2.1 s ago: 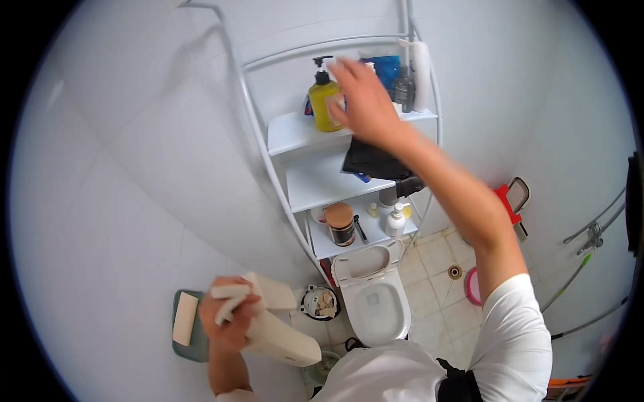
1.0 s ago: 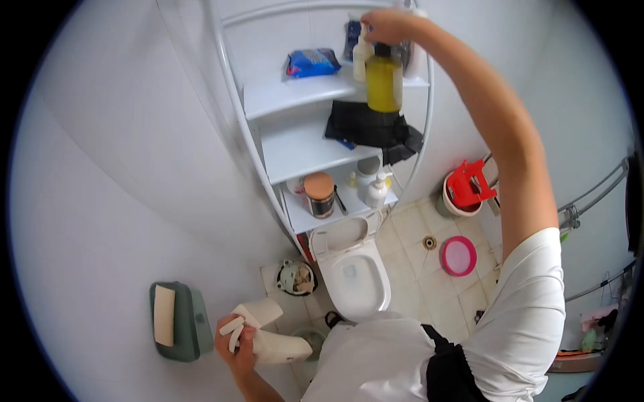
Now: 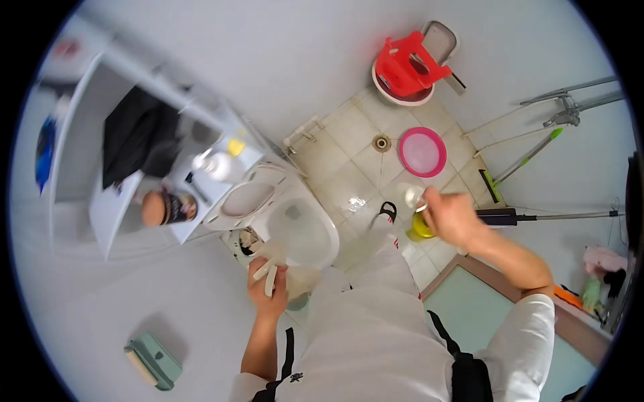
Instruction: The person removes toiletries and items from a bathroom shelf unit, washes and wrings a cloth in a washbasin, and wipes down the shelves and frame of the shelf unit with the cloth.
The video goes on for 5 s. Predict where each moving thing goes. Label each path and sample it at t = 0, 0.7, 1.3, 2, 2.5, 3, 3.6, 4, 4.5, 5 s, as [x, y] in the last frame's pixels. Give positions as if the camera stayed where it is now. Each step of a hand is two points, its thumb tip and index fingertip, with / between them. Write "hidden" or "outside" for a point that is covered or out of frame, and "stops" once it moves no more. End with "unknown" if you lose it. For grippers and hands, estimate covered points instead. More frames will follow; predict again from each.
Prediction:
pair of cream pump bottles: [275, 263] [376, 160] stops
yellow bottle with black pump: [421, 227] [400, 180] [393, 181] stops
slim cream pump bottle: [413, 196] [401, 165] [392, 167] hidden hidden hidden hidden hidden hidden hidden
white toilet lid and seat: [247, 198] [247, 198] [247, 198] [247, 198] [247, 198] [248, 197] [241, 195] [237, 205] [285, 236] [291, 229]
left hand: [282, 271]/[283, 269] [387, 157]/[389, 154] [387, 165]/[388, 161] [374, 178]/[364, 168] [238, 197]/[217, 199] [240, 201]/[219, 196] [243, 204]/[218, 197] [237, 233]/[210, 233] [287, 274]/[286, 277] [307, 261]/[295, 272]
right hand: [426, 209]/[432, 203] [404, 175]/[406, 173] [398, 176]/[399, 174] [394, 184]/[398, 176] [414, 198]/[416, 191] [403, 202]/[406, 194] [250, 199]/[245, 173] [247, 200]/[240, 183] [324, 257]/[309, 248] [339, 261]/[324, 250]

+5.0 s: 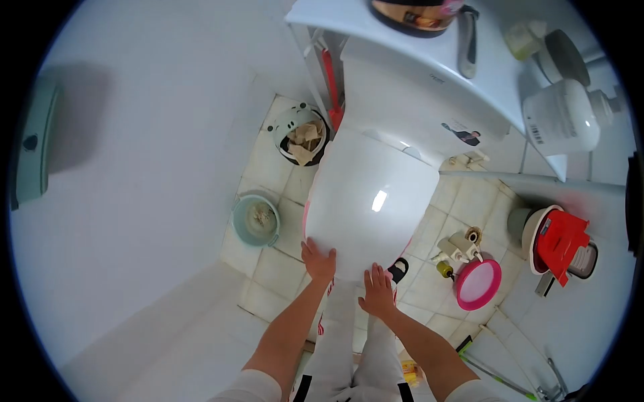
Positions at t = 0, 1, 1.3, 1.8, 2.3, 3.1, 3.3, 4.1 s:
left hand: [334, 252]/[307, 241] [313, 331]/[299, 317] [391, 383]/[371, 358] unknown
right hand: [362, 298]/[367, 272] [446, 325]/[453, 310] [491, 342]/[494, 326] [526, 356]/[530, 341] [515, 351]/[520, 336] unknown

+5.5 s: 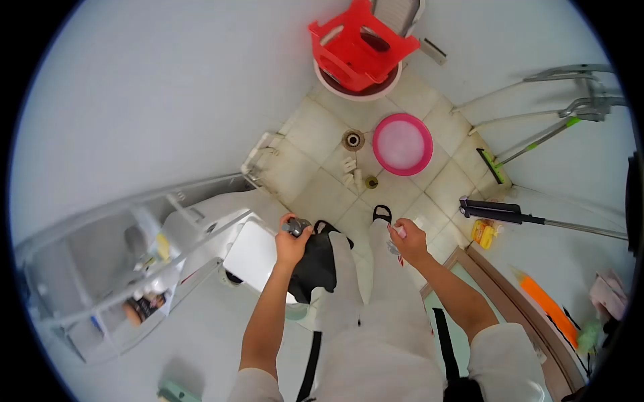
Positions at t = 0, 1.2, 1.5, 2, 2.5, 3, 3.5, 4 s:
black plastic bags: [313, 267] [345, 201] stops
tall white bottle with pink pump: [396, 241] [381, 196] stops
blue lighter: [96, 323] [96, 323] [96, 323] [96, 323] [73, 303] [80, 309] [117, 367] [254, 329]
left hand: [310, 228]/[295, 217] [322, 196]/[319, 206] [329, 243]/[326, 241] [143, 360]/[136, 356] [77, 307]/[76, 305] [86, 320]/[83, 312] [113, 376]/[110, 368] [249, 337]/[251, 324]
right hand: [390, 231]/[398, 224] [380, 199]/[389, 186] [388, 214]/[401, 200] [398, 207]/[400, 193] [285, 293]/[286, 276] [267, 310]/[269, 296] [175, 370]/[164, 355] [247, 344]/[254, 329]

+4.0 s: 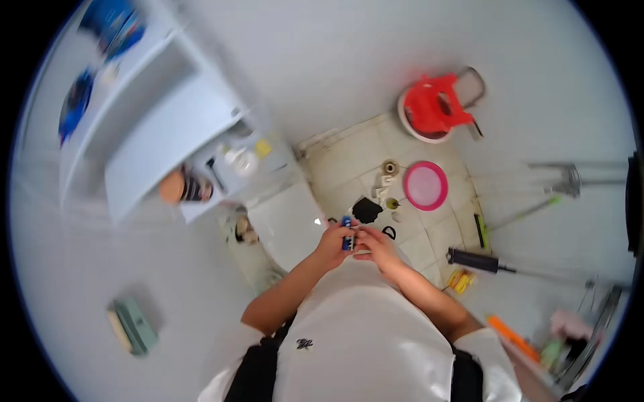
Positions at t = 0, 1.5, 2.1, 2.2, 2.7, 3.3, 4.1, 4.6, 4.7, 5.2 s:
blue lighter: [347, 234] [331, 225] [403, 240] [407, 239] [407, 244] [389, 226] hidden hidden hidden hidden
small blue packet: [75, 104] [75, 104] [75, 104] [75, 104] [75, 104] [75, 104] [75, 104] [83, 91] [84, 98] [76, 242]
white plastic clip: [110, 71] [110, 71] [110, 71] [110, 71] [110, 71] [110, 71] [110, 71] [110, 71] [110, 71] [71, 76]
left hand: [354, 233]/[357, 224] [323, 228]/[324, 219] [404, 231]/[398, 222] [405, 233]/[400, 222] [402, 241]/[397, 231] [340, 282]/[332, 278] [112, 220]/[88, 211] [78, 100]/[64, 90] [75, 109]/[60, 96] [61, 282]/[55, 235]
right hand: [359, 233]/[355, 230] [357, 218]/[343, 216] [408, 203]/[390, 239] [412, 205]/[394, 237] [409, 226]/[396, 241] [388, 232]/[391, 232] [415, 198]/[414, 197] [257, 197]/[244, 171] [113, 157]/[91, 132] [55, 77]/[56, 69]

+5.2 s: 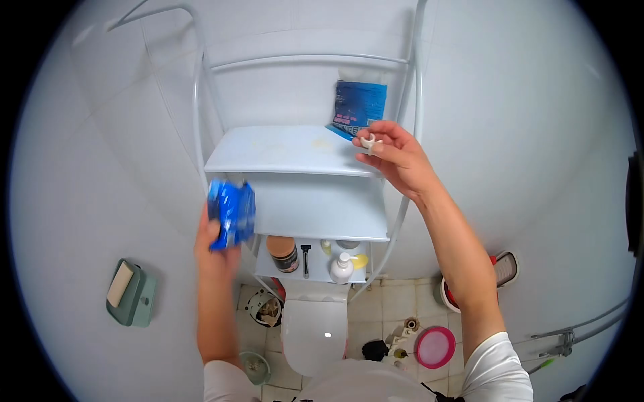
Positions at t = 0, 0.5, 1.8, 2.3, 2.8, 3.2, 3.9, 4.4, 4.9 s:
small blue packet: [231, 214] [277, 288] [296, 325] [318, 322] [395, 349] [400, 367] hidden hidden [386, 352]
large blue pouch: [358, 107] [358, 107] [345, 110] [431, 309] [509, 344] [487, 381] [394, 374] [389, 368] [385, 362]
white plastic clip: [369, 144] [430, 120] [421, 121] stops
left hand: [215, 224]/[221, 188] [261, 292]/[279, 276] [276, 334]/[296, 319] [321, 333]/[342, 319] [453, 356]/[462, 354] [460, 373]/[466, 374] [371, 386]/[365, 384] [356, 375]/[353, 373] [379, 368]/[377, 365]
right hand: [376, 138]/[368, 126] [440, 113]/[432, 114] [350, 105]/[362, 101] [449, 297]/[451, 288] [515, 329]/[509, 337] [500, 366]/[492, 363] [398, 376]/[398, 373] [385, 357]/[387, 354] [411, 384]/[414, 382]

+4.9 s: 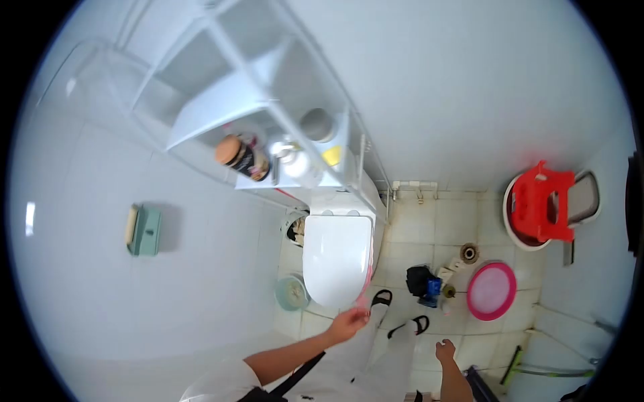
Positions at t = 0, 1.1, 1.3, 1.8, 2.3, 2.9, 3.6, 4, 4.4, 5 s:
black razor: hidden hidden hidden [296, 248] [331, 264] [325, 266] stops
small pale yellow bottle: hidden hidden hidden [293, 268] [331, 275] stops
white pump bottle: [296, 164] [291, 167] [290, 195] [358, 294] [339, 258] [335, 260] stops
dark jar with orange lid: [243, 158] [243, 158] [243, 158] [243, 158] [243, 158] [243, 158] [238, 158] [218, 201] [284, 252] [306, 272]
yellow oval soap: [332, 156] [332, 156] [332, 156] [332, 156] [332, 156] [332, 156] [307, 170] [335, 262] [338, 275] [335, 275]
left hand: [366, 319]/[368, 313] [285, 146]/[273, 131] [300, 145]/[291, 130] [298, 268]/[290, 255] [331, 277]/[327, 266] [333, 277]/[316, 262] [250, 180]/[224, 172] [238, 207]/[225, 197] [296, 259]/[277, 251] [314, 275]/[303, 267]
right hand: [437, 342]/[443, 340] [273, 171]/[266, 160] [269, 204]/[264, 195] [352, 298]/[354, 292] [330, 264]/[330, 256] [325, 267]/[330, 251] [312, 179]/[311, 161] [332, 271]/[341, 259] [335, 281]/[345, 276] [333, 292]/[339, 279]

